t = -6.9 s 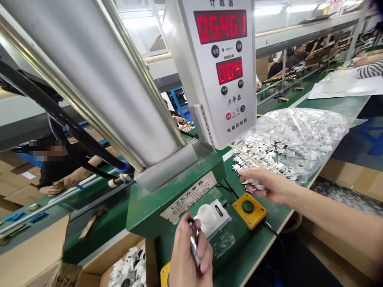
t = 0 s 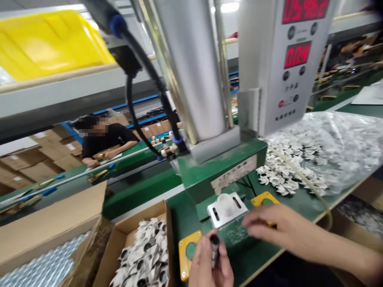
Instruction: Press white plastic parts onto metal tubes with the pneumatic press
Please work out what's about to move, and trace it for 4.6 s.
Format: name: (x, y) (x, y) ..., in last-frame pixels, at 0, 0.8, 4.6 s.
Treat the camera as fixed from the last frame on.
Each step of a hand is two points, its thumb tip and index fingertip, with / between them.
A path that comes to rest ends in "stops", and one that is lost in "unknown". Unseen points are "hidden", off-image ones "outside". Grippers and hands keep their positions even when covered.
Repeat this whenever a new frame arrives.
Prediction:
short metal tubes: (214, 248) (220, 204) hidden
left hand: (204, 231)/(213, 230) (216, 194)/(218, 197) unknown
right hand: (249, 227)/(243, 227) (261, 178)/(258, 175) (266, 178)/(256, 180)

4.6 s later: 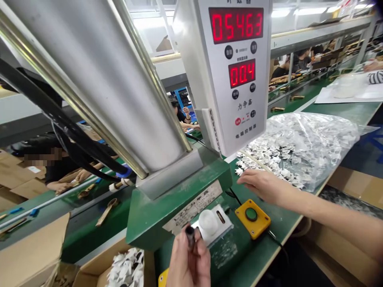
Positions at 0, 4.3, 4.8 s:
right hand: (247, 188)/(239, 191) (190, 218)/(198, 218) (191, 220)/(191, 214)

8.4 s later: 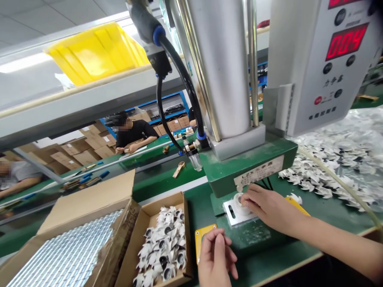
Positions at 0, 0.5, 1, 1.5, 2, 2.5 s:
short metal tubes: hidden (242, 199) (242, 199) (248, 193) hidden hidden
white plastic part: (241, 202) (242, 203) (242, 203) (247, 198) (184, 228) hidden
right hand: (247, 199)/(246, 207) (294, 216)/(288, 208) (285, 211)/(280, 205) (236, 196)/(242, 202) (167, 220)/(169, 211) (288, 204)/(282, 198)

